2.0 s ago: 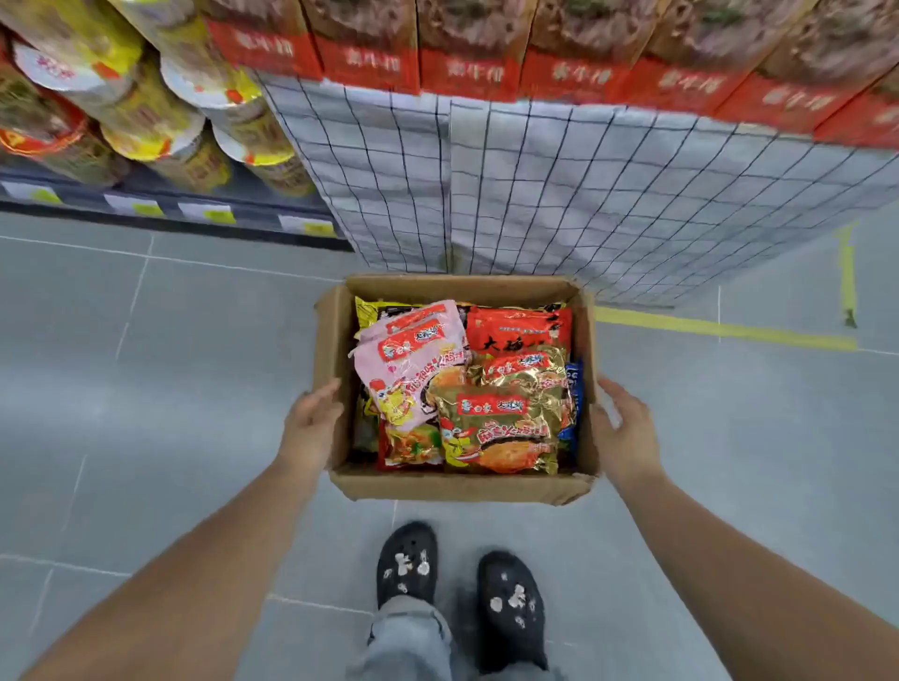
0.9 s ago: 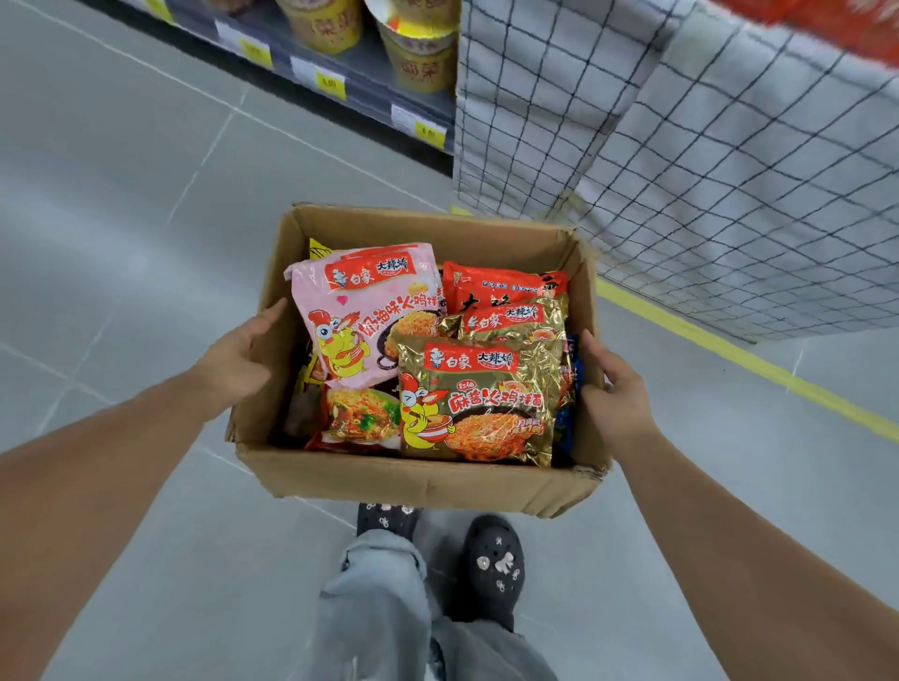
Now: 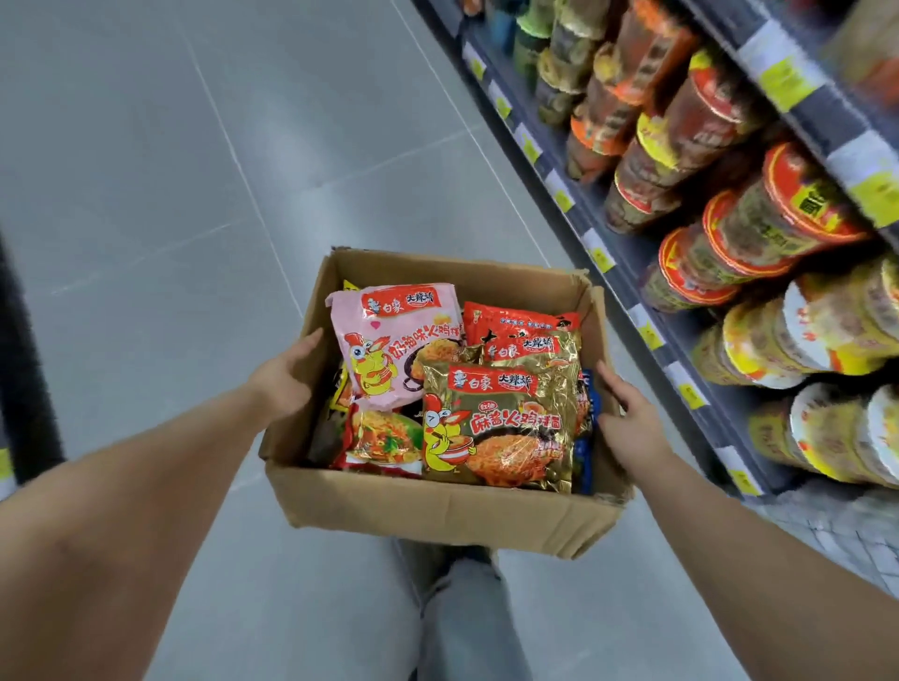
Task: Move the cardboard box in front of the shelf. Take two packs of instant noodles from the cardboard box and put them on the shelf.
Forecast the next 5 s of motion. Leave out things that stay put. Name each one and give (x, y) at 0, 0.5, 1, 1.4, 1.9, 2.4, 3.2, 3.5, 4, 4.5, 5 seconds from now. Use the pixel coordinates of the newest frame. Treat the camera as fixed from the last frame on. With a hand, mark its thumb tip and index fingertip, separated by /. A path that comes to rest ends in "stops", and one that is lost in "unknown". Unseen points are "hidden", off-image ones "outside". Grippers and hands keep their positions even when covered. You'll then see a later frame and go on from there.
open cardboard box: (447, 397) (352, 235) (268, 94) (226, 5) outside outside outside outside stops
pink noodle pack: (399, 341) (243, 119) outside outside outside outside outside outside outside outside outside
gold noodle pack: (499, 427) (328, 159) outside outside outside outside outside outside outside outside outside
gold noodle pack: (531, 348) (346, 92) outside outside outside outside outside outside stops
red noodle pack: (520, 323) (347, 89) outside outside outside outside outside stops
red, white and black noodle pack: (385, 437) (228, 179) outside outside outside outside outside outside stops
left hand: (292, 391)/(318, 329) (154, 170)/(176, 124) outside outside outside outside outside outside outside outside outside
right hand: (600, 413)/(599, 360) (413, 140)/(411, 99) outside outside outside outside outside outside outside outside outside

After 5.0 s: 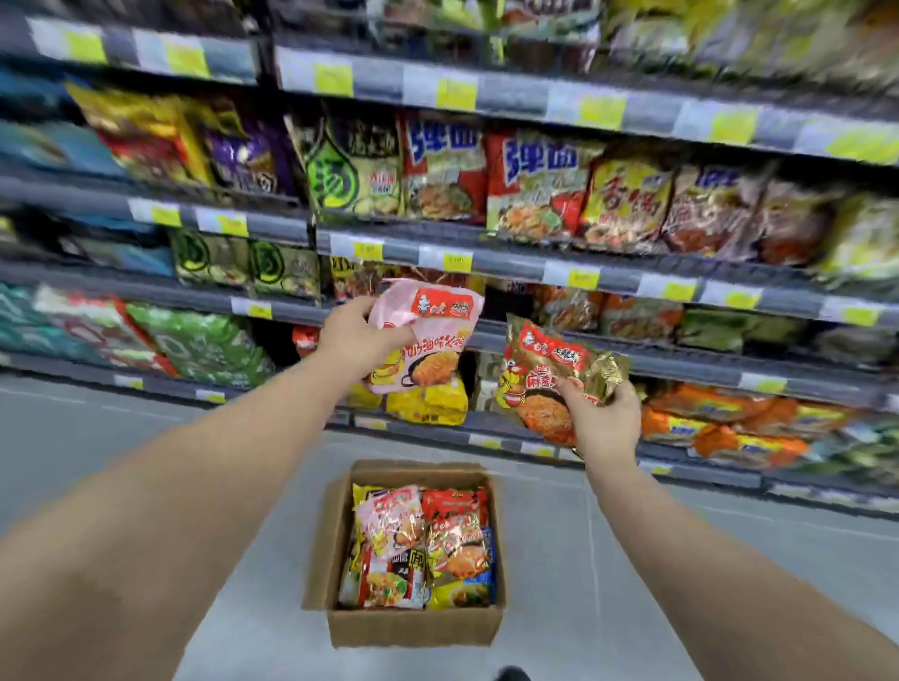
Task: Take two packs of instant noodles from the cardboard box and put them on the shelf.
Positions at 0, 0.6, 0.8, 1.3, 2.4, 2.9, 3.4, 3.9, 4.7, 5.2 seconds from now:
pink noodle pack: (424, 334) outside outside outside outside outside stops
gold noodle pack: (556, 382) outside outside hidden outside outside outside stops
left hand: (421, 328)/(400, 320) outside outside outside outside outside outside (611, 337)/(619, 320) (380, 504)/(378, 500) (385, 522)/(372, 530)
right hand: (557, 372)/(590, 379) outside outside outside outside outside outside (694, 328)/(695, 318) (468, 513)/(470, 499) (448, 555)/(460, 541)

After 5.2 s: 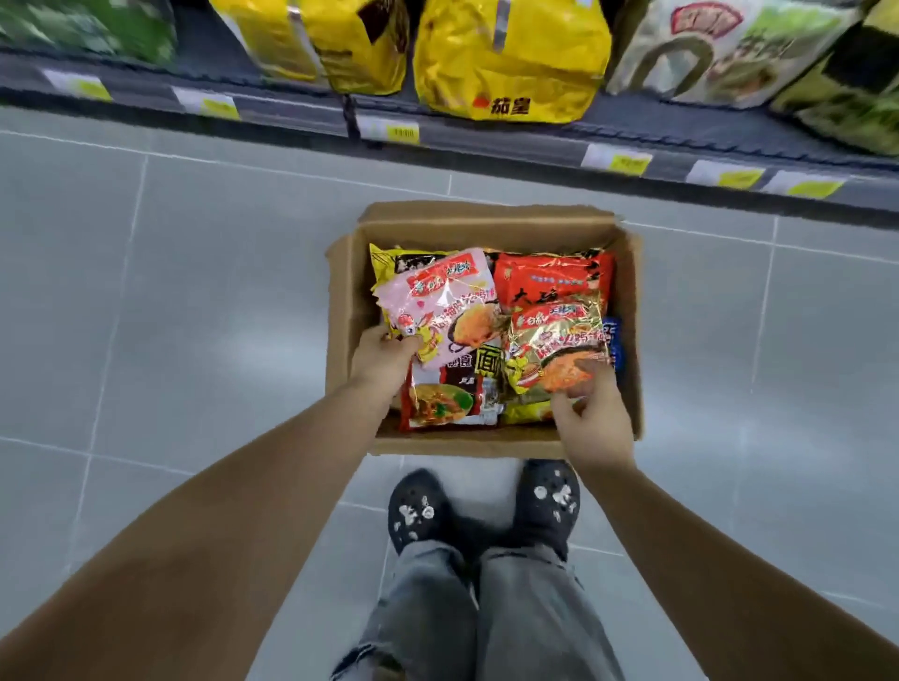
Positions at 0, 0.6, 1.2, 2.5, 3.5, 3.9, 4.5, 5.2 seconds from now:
pink noodle pack: (442, 305) (465, 304) hidden hidden hidden hidden hidden hidden
gold noodle pack: (556, 345) (545, 361) hidden hidden hidden hidden hidden hidden
left hand: (431, 329)/(409, 337) (459, 328)/(427, 320) unknown
right hand: (555, 388)/(576, 362) (542, 341)/(589, 344) outside unknown

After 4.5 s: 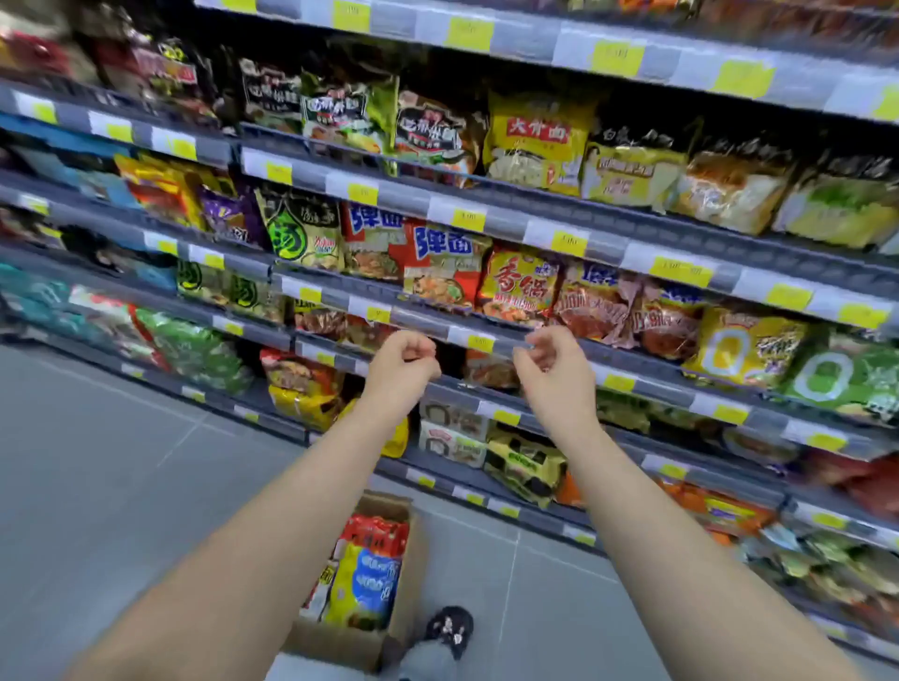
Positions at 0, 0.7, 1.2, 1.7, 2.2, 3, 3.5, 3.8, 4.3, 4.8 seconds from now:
yellow and black noodle pack: (302, 521) (302, 521) (302, 521) (312, 534) (314, 536) (346, 372) (520, 219) (693, 130) outside outside
red noodle pack: (374, 535) (374, 535) (374, 535) (374, 535) (370, 540) (424, 437) (704, 302) outside outside outside
left hand: (437, 365)/(435, 350) (261, 517)/(262, 506) (280, 538)/(279, 538) (303, 531)/(290, 527) (306, 538)/(294, 534) (321, 370)/(317, 357) (488, 192)/(468, 187) (676, 106)/(630, 104) outside outside
right hand: (515, 345)/(522, 346) (361, 544)/(369, 538) (351, 564)/(362, 556) (370, 554)/(388, 546) (373, 543)/(386, 552) (438, 454)/(455, 455) (783, 299)/(829, 299) outside outside outside

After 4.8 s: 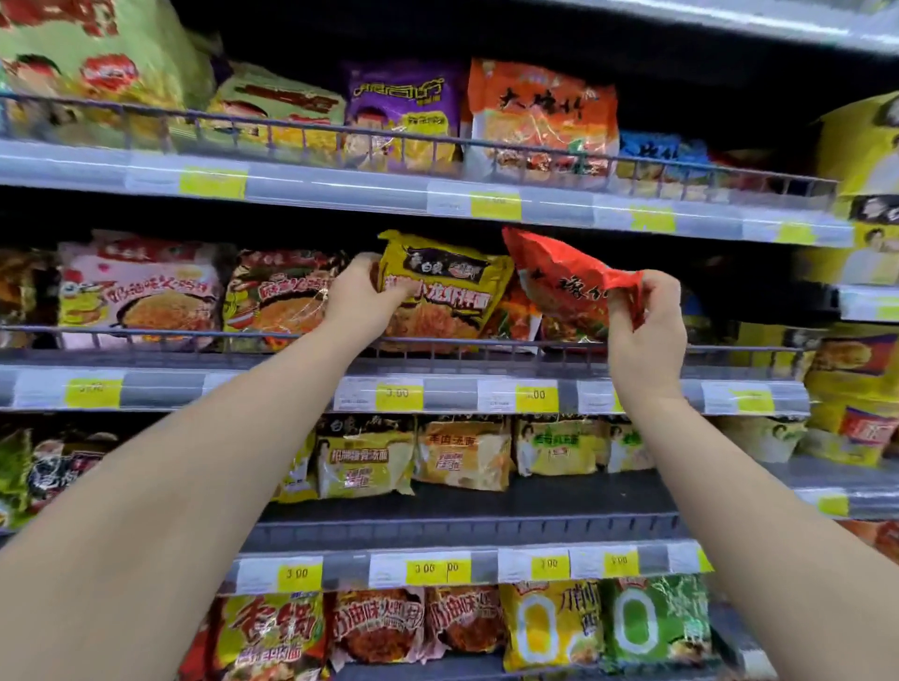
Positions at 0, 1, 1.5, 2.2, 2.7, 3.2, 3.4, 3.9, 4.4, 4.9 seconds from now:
yellow and black noodle pack: (440, 292) (395, 311) stops
red noodle pack: (569, 285) (539, 304) hidden hidden hidden hidden hidden hidden hidden hidden
left hand: (417, 276)/(387, 260) (470, 312)/(462, 311) outside unknown
right hand: (616, 293)/(620, 283) (559, 298)/(575, 281) (321, 620)/(328, 614) outside outside outside outside outside outside outside

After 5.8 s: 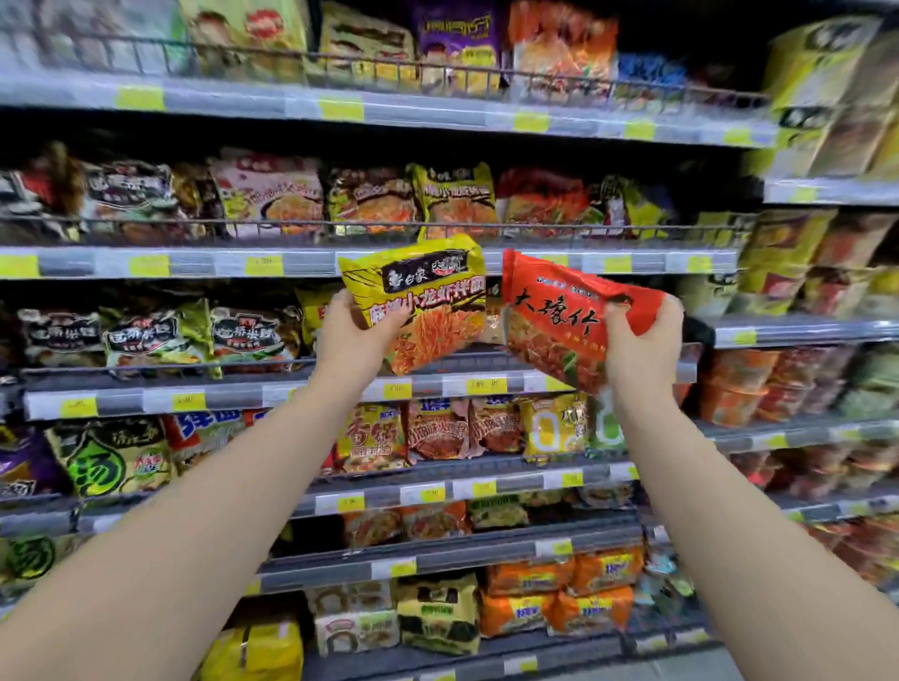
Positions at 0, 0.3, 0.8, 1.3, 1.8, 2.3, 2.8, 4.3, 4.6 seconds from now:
yellow and black noodle pack: (419, 302) (437, 206) (480, 192) (470, 197) (472, 202) (472, 202) hidden hidden hidden
red noodle pack: (573, 320) (572, 222) (589, 171) (558, 192) (555, 206) (555, 206) hidden hidden hidden
left hand: (406, 302)/(373, 292) (430, 217)/(404, 205) (469, 184)/(457, 168) (458, 191)/(438, 176) (512, 203)/(513, 193) (444, 389)/(441, 389) outside outside outside
right hand: (618, 300)/(631, 297) (625, 201)/(632, 199) (635, 153)/(637, 152) (597, 161)/(612, 157) (581, 206)/(579, 193) (488, 362)/(498, 369) (391, 674)/(394, 672) outside outside

